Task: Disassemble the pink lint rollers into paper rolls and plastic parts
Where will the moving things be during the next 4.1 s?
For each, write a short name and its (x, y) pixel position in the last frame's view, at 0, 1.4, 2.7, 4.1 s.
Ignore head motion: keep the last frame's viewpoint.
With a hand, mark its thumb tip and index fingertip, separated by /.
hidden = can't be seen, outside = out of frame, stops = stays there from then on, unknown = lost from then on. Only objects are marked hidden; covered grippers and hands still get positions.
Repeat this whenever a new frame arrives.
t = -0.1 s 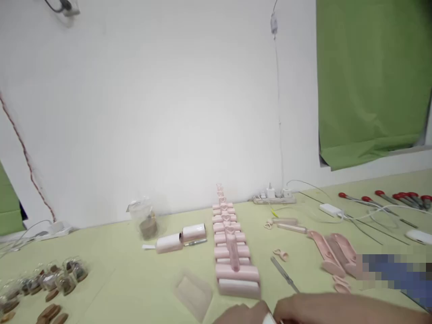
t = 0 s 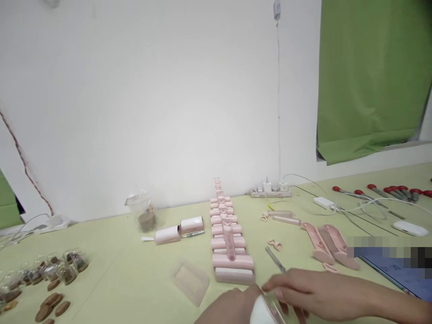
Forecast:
pink lint roller head with white roll: (265, 311) (262, 286) (272, 304) (268, 305)
translucent roller cover: (192, 282) (217, 315) (276, 321) (275, 320)
translucent pink handle: (287, 221) (287, 221) (286, 221) (266, 274)
pink heart-shaped handle cap: (275, 245) (275, 245) hidden (273, 266)
right hand: (278, 289)/(266, 290) (263, 276)/(247, 259) (272, 227)/(269, 227) (271, 274)/(272, 269)

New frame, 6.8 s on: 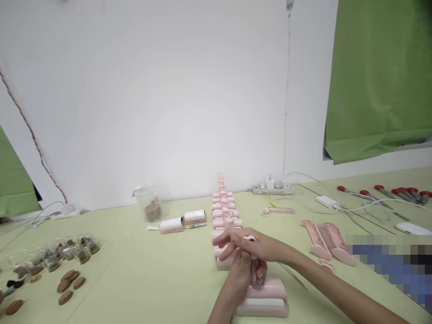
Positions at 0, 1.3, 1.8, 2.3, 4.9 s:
pink lint roller head with white roll: (264, 297) (244, 291) (238, 278) stops
translucent roller cover: (263, 311) (241, 303) (239, 290) stops
translucent pink handle: (257, 272) (234, 265) (232, 253) stops
pink heart-shaped handle cap: (250, 239) (230, 240) (229, 231) stops
pink roller frame: (317, 239) (317, 239) (317, 239) (305, 237) (288, 241)
white paper roll: (171, 224) (171, 224) (171, 224) (171, 224) (291, 297)
translucent roller cover: (172, 230) (172, 230) (172, 230) (172, 230) (268, 281)
left hand: (240, 248)/(261, 261) (238, 241)/(236, 244) unknown
right hand: (232, 236)/(219, 250) (262, 306)/(245, 273) (281, 239)/(280, 232) (300, 229)/(307, 234) (290, 263)/(269, 263)

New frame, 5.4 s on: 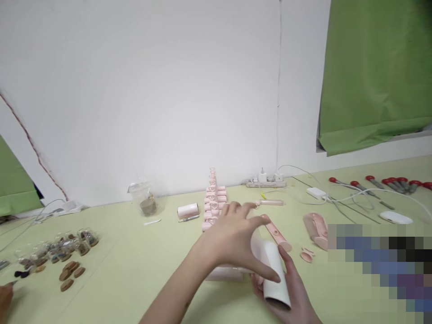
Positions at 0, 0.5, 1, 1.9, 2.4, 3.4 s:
white paper roll: (274, 274) (273, 277) (284, 272) (282, 265) (281, 268) (316, 270)
translucent roller cover: (257, 248) (187, 259) (168, 266) (178, 270) (179, 269) hidden
round pink end cap: hidden (260, 275) (263, 274) (255, 268) (251, 269) (295, 271)
left hand: (282, 287)/(276, 224) (204, 287)/(172, 258) (176, 269)/(156, 268) (186, 280)/(172, 276) (187, 280)/(173, 275) unknown
right hand: (270, 247)/(258, 248) (268, 255)/(255, 249) (284, 243)/(264, 242) (286, 249)/(271, 247) (287, 245)/(271, 248) (315, 254)/(297, 246)

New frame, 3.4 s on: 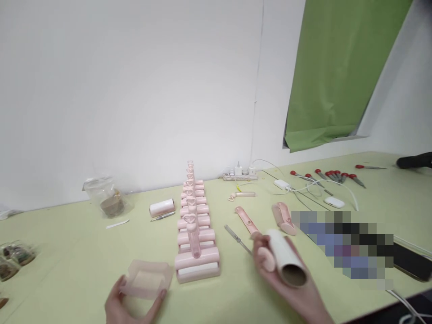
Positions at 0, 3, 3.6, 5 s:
white paper roll: (286, 257) (272, 263) (226, 284) (226, 288)
round pink end cap: (267, 259) (257, 258) (203, 275) hidden
round pink end cap: hidden (280, 242) (231, 262) (238, 278)
right hand: (283, 242)/(270, 236) (260, 256)/(261, 240) (210, 291)/(216, 247) (221, 304)/(218, 278)

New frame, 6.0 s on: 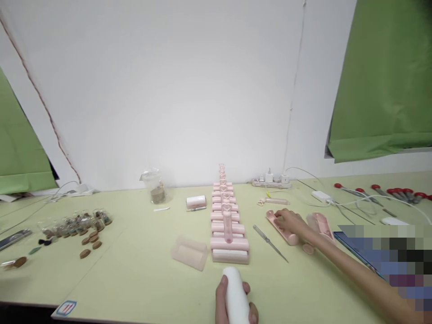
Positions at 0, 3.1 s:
pink roller frame: (281, 228) (246, 276)
left hand: (227, 270)/(248, 286) (256, 296)/(219, 252)
right hand: (273, 214)/(274, 215) (259, 311)/(242, 267)

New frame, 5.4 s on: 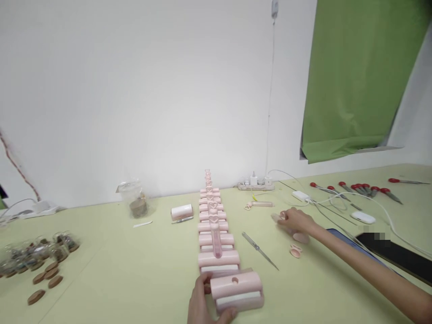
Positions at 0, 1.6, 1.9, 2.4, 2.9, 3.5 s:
pink roller frame: (236, 283) (245, 283) (250, 284) (249, 287) (247, 285) (248, 281)
white paper roll: (238, 299) (253, 299) (251, 296) (250, 300) (248, 297) (248, 293)
translucent roller cover: (240, 305) (254, 305) (253, 306) (251, 307) (248, 303) hidden
translucent pink handle: (280, 221) (242, 265) (244, 263) (233, 258) (231, 261) (232, 256)
pink heart-shaped handle cap: (296, 251) (296, 251) (278, 247) (234, 236) (235, 242) (237, 242)
left hand: (228, 307)/(211, 276) (233, 270)/(211, 247) (253, 240)/(242, 253) (254, 251)/(242, 249) (237, 259)/(244, 253) (234, 262)/(244, 251)
right hand: (279, 219)/(286, 221) (285, 237)/(287, 238) (280, 245)/(285, 251) (235, 244)/(230, 243) (237, 248)/(236, 262) (226, 249)/(216, 252)

